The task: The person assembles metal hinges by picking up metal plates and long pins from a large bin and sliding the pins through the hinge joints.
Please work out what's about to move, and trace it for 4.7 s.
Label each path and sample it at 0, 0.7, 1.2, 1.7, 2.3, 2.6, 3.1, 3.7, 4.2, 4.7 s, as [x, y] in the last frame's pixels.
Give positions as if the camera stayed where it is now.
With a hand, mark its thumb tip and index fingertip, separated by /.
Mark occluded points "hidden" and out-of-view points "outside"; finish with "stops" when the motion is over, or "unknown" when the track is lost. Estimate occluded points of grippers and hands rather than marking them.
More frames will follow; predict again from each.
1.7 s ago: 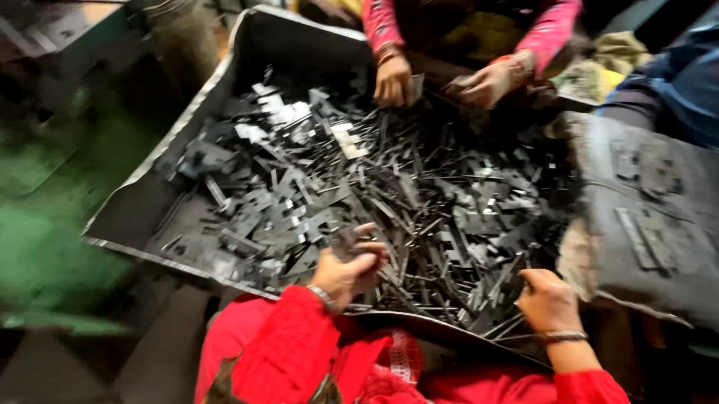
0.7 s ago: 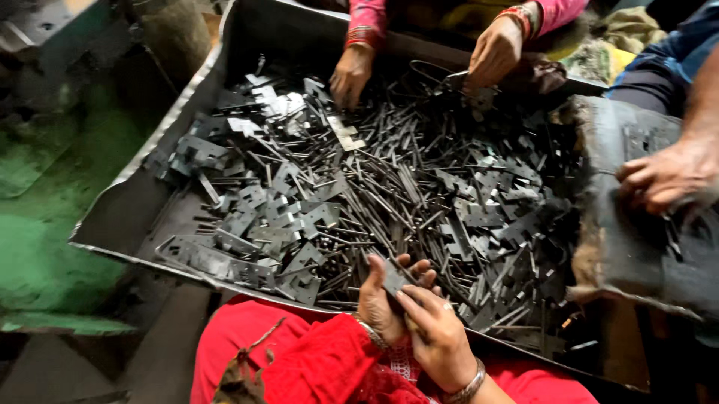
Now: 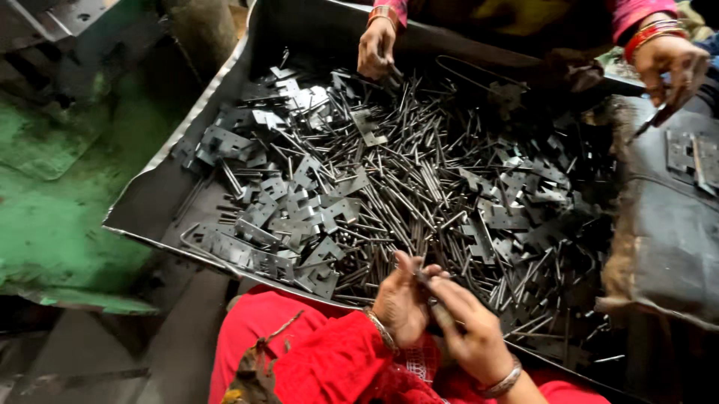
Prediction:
notched steel hinge plate: [426, 288] outside [691, 244] [691, 244] [691, 244] [691, 244] [691, 244] hidden hidden hidden
notched steel hinge plate: [430, 292] outside [709, 248] [709, 248] [709, 248] [709, 248] [709, 248] hidden hidden hidden
notched steel hinge plate: hidden hidden hidden [377, 266] [355, 222] [414, 276] [432, 268] [450, 289] [522, 270] [694, 231]
notched steel hinge plate: hidden hidden hidden hidden [512, 299] [526, 301] [509, 296] [459, 294] [537, 272] [704, 234]
left hand: [395, 249]/[423, 256] [307, 234]/[309, 207] [340, 230]/[348, 192] [372, 278]/[371, 248] [352, 193]/[366, 190] [415, 279]/[413, 280] [431, 270]/[437, 267] [448, 258]/[460, 260] [339, 252]/[318, 236] [338, 251]/[323, 239]
right hand: [436, 314]/[435, 284] outside [548, 307]/[556, 281] [541, 302]/[553, 275] [505, 298]/[519, 283] [525, 311]/[522, 293] [529, 291]/[535, 282] [474, 300]/[485, 254] [543, 296]/[541, 261] [667, 253]/[688, 217]

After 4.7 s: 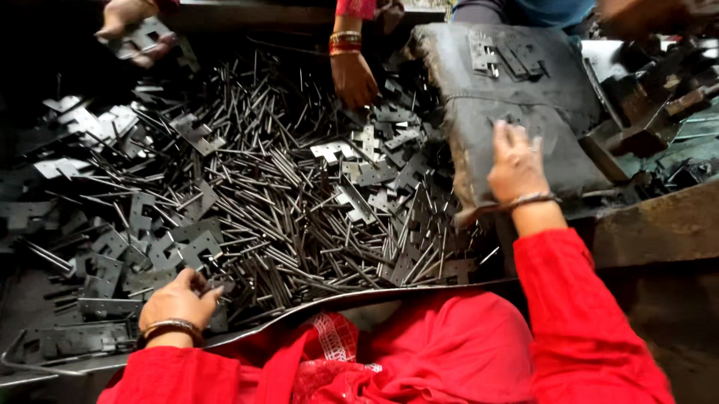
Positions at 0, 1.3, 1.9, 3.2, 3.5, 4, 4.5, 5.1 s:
notched steel hinge plate: [216, 288] [278, 264] [189, 276] [308, 271] [491, 129] [512, 137] [512, 137] hidden
notched steel hinge plate: hidden hidden [396, 246] [324, 269] [503, 122] [523, 134] [523, 134] hidden
notched steel hinge plate: hidden hidden hidden hidden hidden [171, 254] [103, 305] [256, 290]
notched steel hinge plate: hidden hidden hidden hidden hidden hidden [386, 268] [374, 238]
left hand: [220, 290]/[198, 285] [276, 273]/[273, 263] [186, 245]/[197, 240] [320, 281]/[321, 247] [221, 253]/[200, 235] [213, 277]/[199, 247] [150, 222]/[156, 225] [292, 266]/[285, 262]
right hand: [500, 156]/[503, 118] [384, 251]/[392, 224] [424, 262]/[414, 254] [355, 286]/[340, 244] [503, 155]/[510, 127] [394, 226]/[386, 209] [406, 261]/[406, 247] [407, 236]/[410, 204]

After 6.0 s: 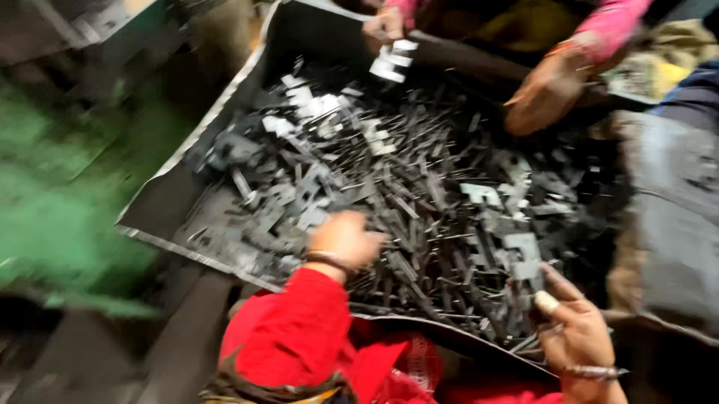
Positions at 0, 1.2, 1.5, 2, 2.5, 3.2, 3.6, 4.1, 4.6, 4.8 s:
notched steel hinge plate: [518, 264] [714, 267] [714, 267] [714, 267] hidden hidden hidden hidden hidden hidden
notched steel hinge plate: [529, 258] outside outside outside hidden hidden hidden hidden hidden hidden
notched steel hinge plate: hidden [423, 283] [494, 285] [430, 292] [435, 296] [456, 274] [466, 277] [495, 283] [443, 297] [454, 274]
notched steel hinge plate: hidden hidden hidden hidden hidden hidden hidden [360, 208] [431, 294] [427, 297]
left hand: [377, 238]/[358, 233] [422, 281]/[426, 266] [326, 224]/[315, 212] [424, 297]/[428, 258] [421, 281]/[425, 258] [356, 238]/[361, 199] [363, 219]/[360, 194] [338, 212]/[336, 204] [434, 264]/[453, 269] [432, 267]/[445, 272]
right hand: [535, 298]/[531, 268] [425, 311]/[430, 267] [500, 293]/[490, 272] [455, 313]/[431, 288] [456, 310]/[452, 300] [481, 274]/[452, 260] [461, 280]/[457, 264] [495, 290]/[492, 275] [448, 303]/[446, 269] [466, 292]/[467, 263]

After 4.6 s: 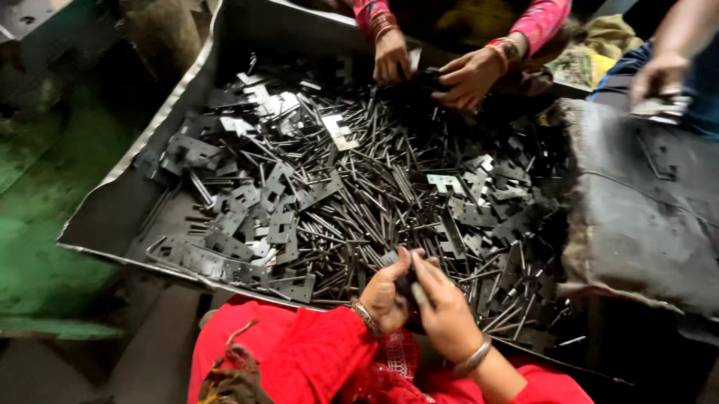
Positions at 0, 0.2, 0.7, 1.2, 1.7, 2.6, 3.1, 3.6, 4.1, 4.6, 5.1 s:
notched steel hinge plate: [413, 283] [422, 258] [466, 244] [615, 224] [634, 232] hidden hidden hidden hidden hidden hidden
notched steel hinge plate: [401, 281] [397, 284] [456, 249] [607, 225] [623, 232] hidden hidden hidden hidden hidden hidden
notched steel hinge plate: hidden hidden hidden hidden [316, 228] [314, 221] [400, 273] [474, 242] [620, 202] [617, 232] hidden
notched steel hinge plate: hidden hidden hidden hidden hidden [490, 279] [411, 282] [485, 239] [628, 205] [631, 232] hidden
notched steel hinge plate: hidden hidden hidden hidden hidden hidden hidden hidden [346, 247] [313, 231] [373, 262]
notched steel hinge plate: hidden hidden hidden hidden hidden hidden hidden hidden hidden [452, 216] [461, 233]
left hand: [402, 251]/[420, 254] [400, 254]/[413, 257] [430, 268]/[430, 239] [287, 227]/[254, 200] [308, 244]/[310, 228] [319, 221]/[319, 219] [377, 242]/[399, 243] [266, 275]/[254, 261] [352, 240]/[346, 231] [316, 200]/[331, 190] [359, 261]/[360, 257]
right hand: [418, 288]/[415, 255] [435, 275]/[433, 247] [485, 265]/[484, 242] [603, 225]/[605, 210] [453, 267]/[437, 253] [484, 281]/[486, 274] [420, 294]/[421, 264] [491, 260]/[486, 235] [616, 221]/[633, 194] [462, 241]/[463, 203] [467, 241]/[461, 230]

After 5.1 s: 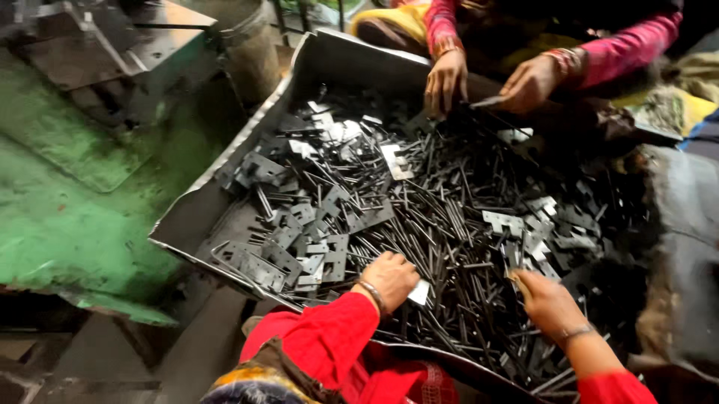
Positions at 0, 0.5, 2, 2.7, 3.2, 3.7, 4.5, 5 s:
notched steel hinge plate: [416, 291] [425, 279] outside hidden hidden hidden hidden hidden
notched steel hinge plate: [516, 276] [524, 282] outside hidden hidden hidden hidden hidden
notched steel hinge plate: hidden hidden [390, 223] [431, 268] [469, 301] outside hidden hidden
notched steel hinge plate: hidden hidden [508, 264] [553, 310] [481, 298] outside hidden hidden
notched steel hinge plate: hidden hidden hidden hidden hidden hidden [370, 238] [384, 256]
left hand: [402, 289]/[404, 284] [436, 260]/[446, 258] [393, 238]/[395, 214] [432, 271]/[435, 264] [497, 319]/[482, 281] [343, 300]/[353, 289] [376, 243]/[378, 207] [373, 256]/[375, 255]
right hand: [522, 286]/[516, 273] [519, 294]/[540, 246] [503, 292]/[498, 269] [550, 308]/[549, 283] [484, 328]/[486, 292] outside [523, 297]/[517, 275] [546, 276]/[549, 273]

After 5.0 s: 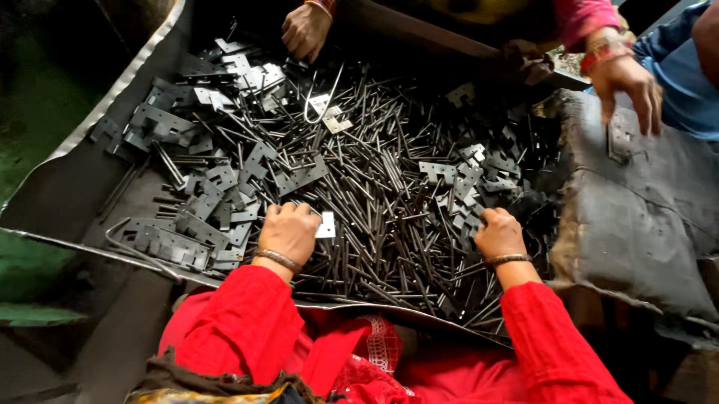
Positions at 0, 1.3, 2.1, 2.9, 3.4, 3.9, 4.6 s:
notched steel hinge plate: [320, 224] [415, 256] [702, 207] [658, 221] [658, 221] hidden hidden
notched steel hinge plate: [477, 219] [429, 248] [707, 210] [670, 224] [670, 224] hidden hidden
notched steel hinge plate: hidden hidden hidden [278, 166] [350, 221] [336, 213] [306, 196]
left hand: [308, 225]/[311, 224] [370, 272]/[362, 232] [227, 212]/[236, 170] [269, 185]/[272, 153] [343, 236]/[341, 207] [379, 248]/[386, 230] [329, 220]/[318, 173]
right hand: [479, 224]/[481, 220] [436, 271]/[437, 233] [684, 216]/outside [498, 302]/[504, 282] [504, 324]/[507, 290] [514, 310]/[504, 288] [491, 271]/[487, 260]

